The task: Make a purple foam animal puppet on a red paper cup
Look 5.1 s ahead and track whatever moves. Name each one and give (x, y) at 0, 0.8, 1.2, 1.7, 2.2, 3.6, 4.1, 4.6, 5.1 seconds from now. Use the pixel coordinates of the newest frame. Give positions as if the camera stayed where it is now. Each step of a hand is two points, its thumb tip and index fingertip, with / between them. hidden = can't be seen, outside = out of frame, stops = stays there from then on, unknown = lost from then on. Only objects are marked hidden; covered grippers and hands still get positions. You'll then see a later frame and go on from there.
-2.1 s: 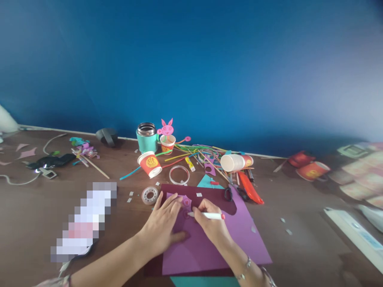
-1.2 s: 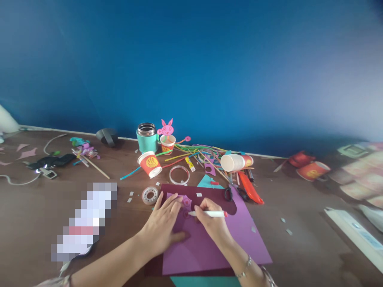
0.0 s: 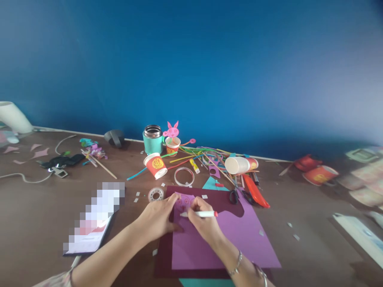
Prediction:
left hand: (181, 230)/(180, 199) (167, 218)/(179, 199) stops
right hand: (188, 208)/(194, 214) (186, 217)/(192, 222) (184, 215)/(191, 220) (184, 210)/(191, 217) (185, 211)/(193, 217) (193, 214)/(197, 219) (192, 215)/(196, 220) (191, 209)/(196, 216) (192, 210)/(197, 216)

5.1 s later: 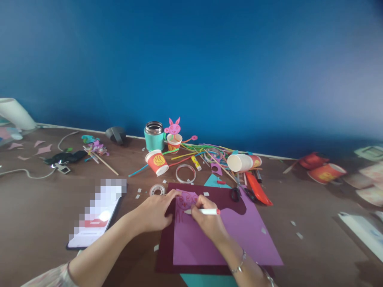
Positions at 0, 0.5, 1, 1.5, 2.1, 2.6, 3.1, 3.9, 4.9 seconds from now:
right hand: (194, 207)/(199, 213) (196, 209)/(200, 215) (195, 212)/(199, 217) (190, 212)/(197, 217) (186, 213)/(195, 218) (188, 211)/(195, 217) (190, 210)/(199, 216) (193, 212)/(199, 217) (192, 202)/(199, 212)

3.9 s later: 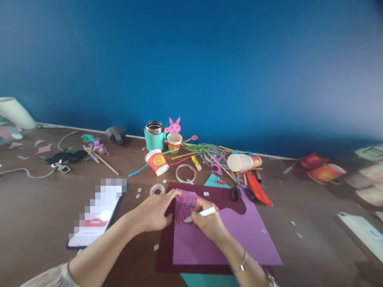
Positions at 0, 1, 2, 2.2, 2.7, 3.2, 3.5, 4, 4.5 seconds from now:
left hand: (169, 214)/(181, 195) (169, 213)/(181, 194) (180, 234)/(182, 195) stops
right hand: (193, 211)/(199, 217) (192, 202)/(199, 211) (194, 214)/(201, 222) (195, 215)/(201, 222) (194, 213)/(201, 220) stops

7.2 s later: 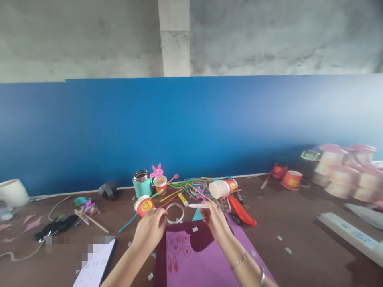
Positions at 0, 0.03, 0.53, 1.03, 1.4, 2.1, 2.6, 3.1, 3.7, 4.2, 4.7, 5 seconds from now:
white marker with red end: (200, 206) (201, 204) (206, 210) (223, 204) (221, 206) (209, 213) (211, 206) (196, 212) (196, 212) (196, 212) hidden hidden
red marker cap: hidden hidden hidden (207, 214) (196, 200) (193, 206) (202, 202) (193, 199) (193, 199) (193, 199) hidden hidden
large purple foam sheet: (212, 265) (212, 265) (212, 265) (212, 265) (212, 265) (212, 265) (212, 265) (212, 265) (219, 278) (218, 269) (184, 195) (185, 195)
black-handled scissors: (233, 214) (233, 214) (233, 214) (233, 214) (233, 214) (233, 214) (233, 214) (225, 215) (229, 210) (239, 211) (211, 257) (203, 251)
left hand: (166, 218)/(169, 218) (167, 215)/(169, 216) (158, 219)/(162, 216) (207, 218)/(209, 210) (199, 202)/(201, 203) (192, 201)/(190, 205) (187, 201)/(187, 204) (164, 244)/(164, 235) (183, 250)/(179, 257) (179, 244)/(174, 248) (163, 217)/(162, 219) (165, 218)/(164, 222)
right hand: (206, 202)/(205, 205) (207, 201)/(205, 203) (209, 202)/(208, 209) (225, 198)/(222, 203) (221, 200)/(219, 207) (204, 209)/(203, 214) (204, 205)/(201, 204) (228, 220)/(226, 212) (232, 222)/(226, 211) (244, 219)/(237, 212) (204, 275)/(203, 265) (188, 252)/(188, 253)

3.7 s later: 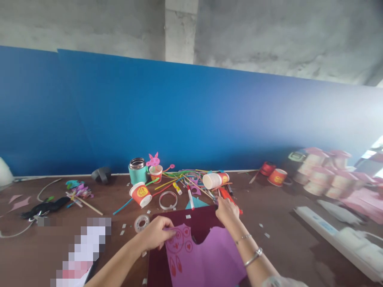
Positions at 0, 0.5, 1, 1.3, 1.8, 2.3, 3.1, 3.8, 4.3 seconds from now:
large purple foam sheet: (207, 255) (208, 247) (181, 184) (182, 183) (185, 190) (188, 188) (189, 192) (193, 195) (193, 194)
black-handled scissors: (219, 200) (228, 202) (199, 239) (190, 232) (189, 231) (190, 229) (194, 227) (195, 225) (198, 217)
left hand: (177, 232)/(173, 237) (174, 226)/(168, 230) (160, 202)/(158, 204) (161, 203)/(160, 207) (166, 205)/(165, 210) (167, 206)/(163, 212) (168, 207)/(161, 212) (171, 211)/(167, 214) (172, 212)/(170, 218)
right hand: (222, 210)/(218, 200) (234, 207)/(228, 202) (196, 252)/(195, 244) (182, 232)/(181, 234) (181, 228)/(181, 233) (183, 228)/(184, 235) (185, 229)/(184, 232) (185, 226)/(188, 234) (190, 216)/(192, 225)

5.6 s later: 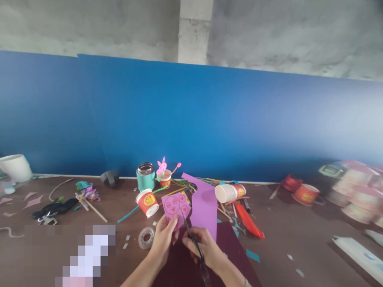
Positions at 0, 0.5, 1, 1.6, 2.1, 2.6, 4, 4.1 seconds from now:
purple foam cutout with red drawings: (177, 210) (177, 211) (176, 215) (178, 218) (180, 219) stops
left hand: (180, 215)/(178, 222) (183, 216)/(181, 222) (177, 213)/(178, 213) (178, 215)/(183, 211) (181, 217)/(185, 217) stops
right hand: (182, 238)/(184, 244) (181, 239)/(185, 244) (180, 239)/(184, 243) (183, 240)/(185, 242) (184, 240)/(183, 240) (183, 239)/(183, 238) (188, 237)/(189, 212) (187, 237)/(187, 218)

